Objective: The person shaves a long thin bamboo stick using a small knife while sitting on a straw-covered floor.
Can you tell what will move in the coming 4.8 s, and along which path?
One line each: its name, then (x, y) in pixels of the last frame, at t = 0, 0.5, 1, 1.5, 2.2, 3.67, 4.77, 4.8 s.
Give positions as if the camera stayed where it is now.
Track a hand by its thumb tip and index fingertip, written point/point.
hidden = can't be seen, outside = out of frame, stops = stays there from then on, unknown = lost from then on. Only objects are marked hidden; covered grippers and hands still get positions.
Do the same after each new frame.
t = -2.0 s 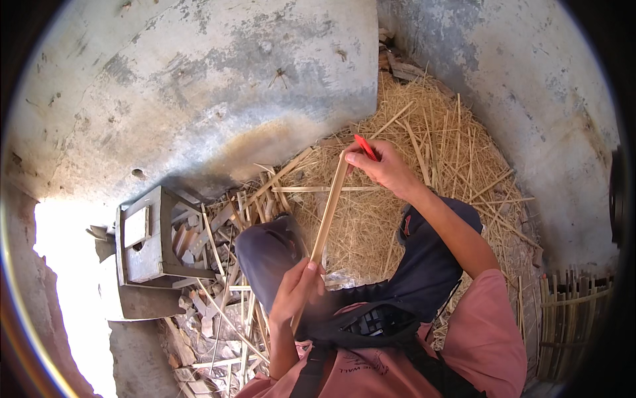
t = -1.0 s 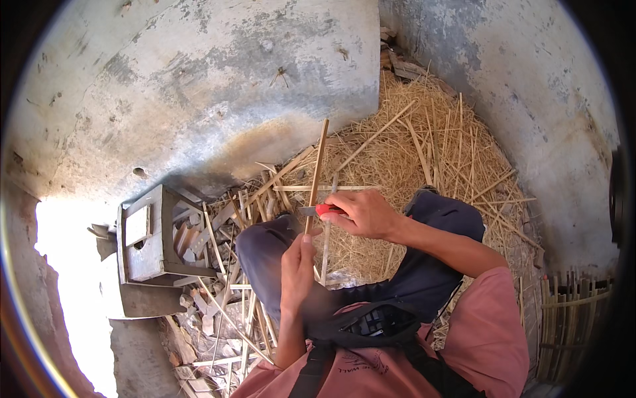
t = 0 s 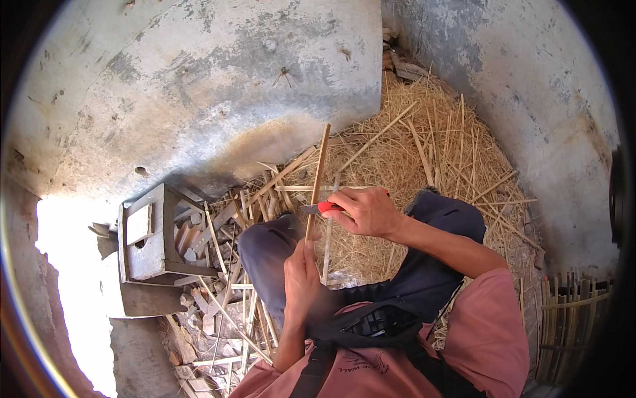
long thin bamboo strip: (310, 226) (309, 228) (310, 235) (302, 261) (321, 248) (310, 246) (306, 242) (306, 242)
red-handled utility knife: (329, 207) (329, 204) (336, 189) (394, 139) (361, 150) (349, 159) (324, 219) (324, 219)
left hand: (308, 242)/(317, 237) (307, 244)/(316, 240) (307, 252)/(316, 249) (299, 274)/(313, 273) (317, 261)/(333, 265) (310, 255)/(322, 255) (305, 247)/(316, 257) (305, 248)/(316, 257)
right hand: (328, 215)/(334, 203) (328, 213)/(333, 200) (333, 196)/(341, 187) (388, 134)/(399, 141) (346, 156)/(340, 157) (350, 168)/(352, 157) (325, 227)/(332, 218) (325, 227)/(332, 218)

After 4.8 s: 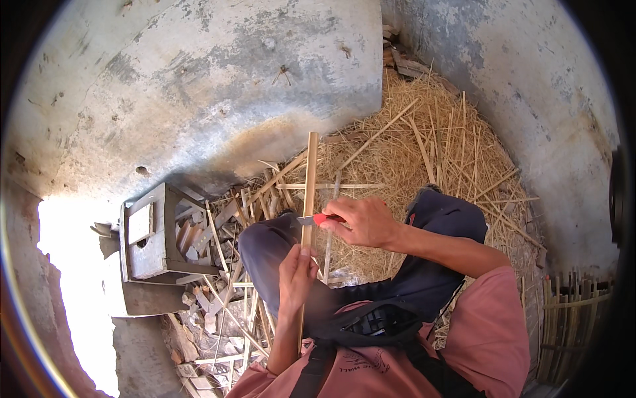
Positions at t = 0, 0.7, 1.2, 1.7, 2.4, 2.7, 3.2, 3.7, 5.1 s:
long thin bamboo strip: (306, 241) (306, 242) (307, 244) (308, 247) (312, 253) (310, 254) (312, 257) (292, 258) (302, 247)
red-handled utility knife: (324, 218) (325, 212) (327, 208) (331, 198) (340, 176) (339, 171) (353, 140) (368, 144) (342, 180)
left hand: (305, 247)/(316, 256) (304, 249)/(314, 258) (304, 251)/(313, 260) (306, 256)/(314, 266) (308, 266)/(316, 276) (307, 268)/(314, 278) (305, 275)/(313, 286) (290, 265)/(301, 273) (300, 253)/(312, 263)
right hand: (324, 226)/(332, 217) (325, 221)/(334, 211) (327, 214)/(334, 205) (331, 203)/(338, 194) (339, 181)/(345, 172) (338, 178)/(346, 169) (360, 139)/(368, 138) (353, 153)/(357, 142) (340, 189)/(341, 178)

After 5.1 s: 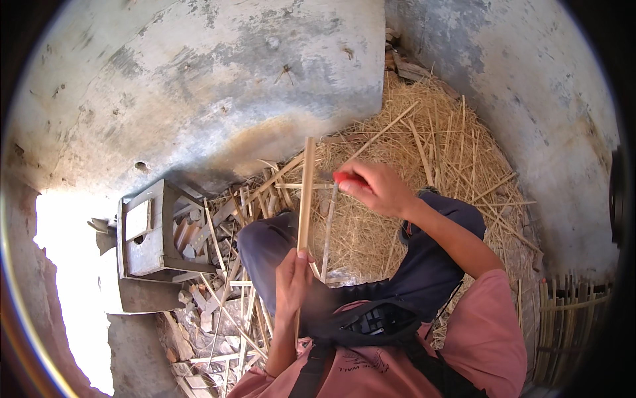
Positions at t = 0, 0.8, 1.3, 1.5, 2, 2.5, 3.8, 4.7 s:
long thin bamboo strip: (302, 245) (302, 237) (300, 240) (301, 243) (306, 253) (305, 261) (313, 246) (310, 244)
red-handled utility knife: (344, 178) (327, 217) (328, 213) (329, 211) (341, 179) (370, 139) (337, 203) (324, 225)
left hand: (300, 251)/(312, 262) (300, 242)/(310, 259) (299, 246)/(309, 264) (299, 248)/(309, 266) (303, 264)/(312, 281) (304, 273)/(312, 287) (313, 253)/(318, 272) (312, 250)/(318, 265)
right hand: (342, 187)/(343, 177) (329, 227)/(323, 213) (330, 221)/(325, 206) (330, 220)/(326, 205) (339, 189)/(338, 175) (365, 149)/(367, 142) (336, 214)/(340, 204) (323, 234)/(328, 226)

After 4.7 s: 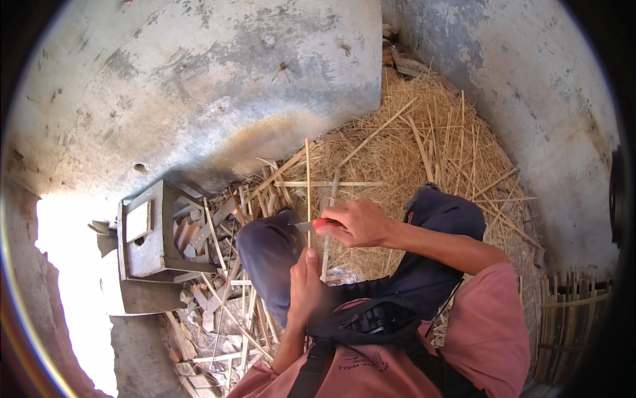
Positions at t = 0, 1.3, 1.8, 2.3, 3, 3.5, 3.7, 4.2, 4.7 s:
long thin bamboo strip: (309, 243) (308, 256) (306, 249) (311, 252) (305, 239) (306, 232) stops
red-handled utility knife: (322, 224) (346, 158) (334, 182) (349, 138) (326, 217) (322, 223) (322, 221) (323, 220) (325, 208)
left hand: (310, 249)/(317, 264) (310, 265)/(311, 273) (309, 257)/(308, 268) (313, 264)/(313, 271) (312, 245)/(305, 258) (312, 241)/(308, 256) (312, 241)/(310, 256) stops
right hand: (322, 233)/(326, 224) (346, 158)/(350, 157) (332, 189)/(337, 180) (348, 143)/(355, 143) (326, 226)/(328, 213) (320, 232)/(328, 220) (320, 231)/(330, 220) (320, 230)/(330, 218) (321, 220)/(331, 208)

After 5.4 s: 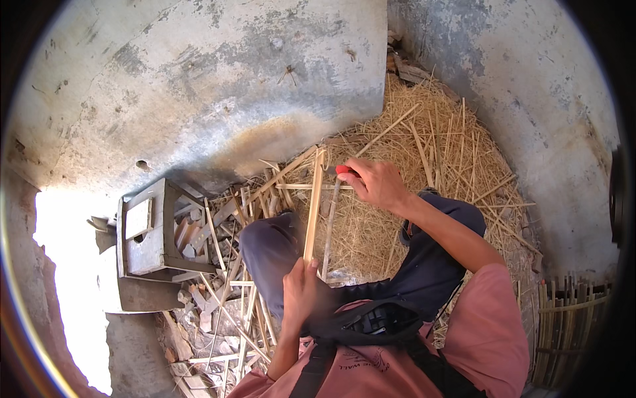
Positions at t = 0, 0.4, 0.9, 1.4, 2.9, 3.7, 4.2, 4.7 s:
long thin bamboo strip: (308, 252) (305, 251) (314, 253) (296, 266) (266, 130) (268, 138) (324, 143) (312, 145)
red-handled utility knife: (345, 170) (342, 160) (347, 161) (409, 97) (347, 185) (358, 173) (342, 196) (342, 195)
left hand: (313, 260)/(309, 275) (310, 262)/(307, 275) (318, 263)/(314, 274) (301, 275)/(302, 289) (299, 207)/(292, 193) (306, 202)/(303, 189) (324, 212)/(326, 205) (331, 209)/(320, 205)
right hand: (341, 176)/(349, 171) (338, 167)/(346, 161) (342, 169)/(347, 163) (401, 99)/(402, 109) (335, 194)/(331, 200) (343, 181)/(337, 178) (341, 208)/(338, 191) (341, 205)/(337, 189)

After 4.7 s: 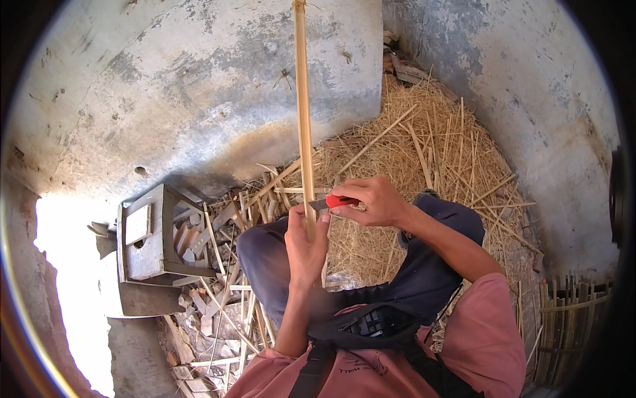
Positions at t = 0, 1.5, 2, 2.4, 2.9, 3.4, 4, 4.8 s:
long thin bamboo strip: (306, 151) (316, 171) (317, 185) (315, 200) (315, 213) (319, 218) (311, 205) (313, 166)
red-handled utility knife: (337, 201) (346, 171) (353, 156) (358, 146) (363, 134) (368, 123) (363, 144) (327, 219)
left hand: (326, 215)/(315, 211) (310, 237)/(315, 238) (304, 252)/(310, 258) (298, 268)/(306, 273) (296, 284)/(304, 289) (297, 293)/(305, 298) (302, 275)/(307, 277) (328, 241)/(322, 239)
right hand: (336, 212)/(332, 195) (340, 180)/(341, 167) (345, 164)/(348, 152) (348, 154)/(352, 143) (353, 138)/(357, 129) (359, 127)/(361, 122) (357, 149)/(356, 156) (325, 231)/(327, 218)

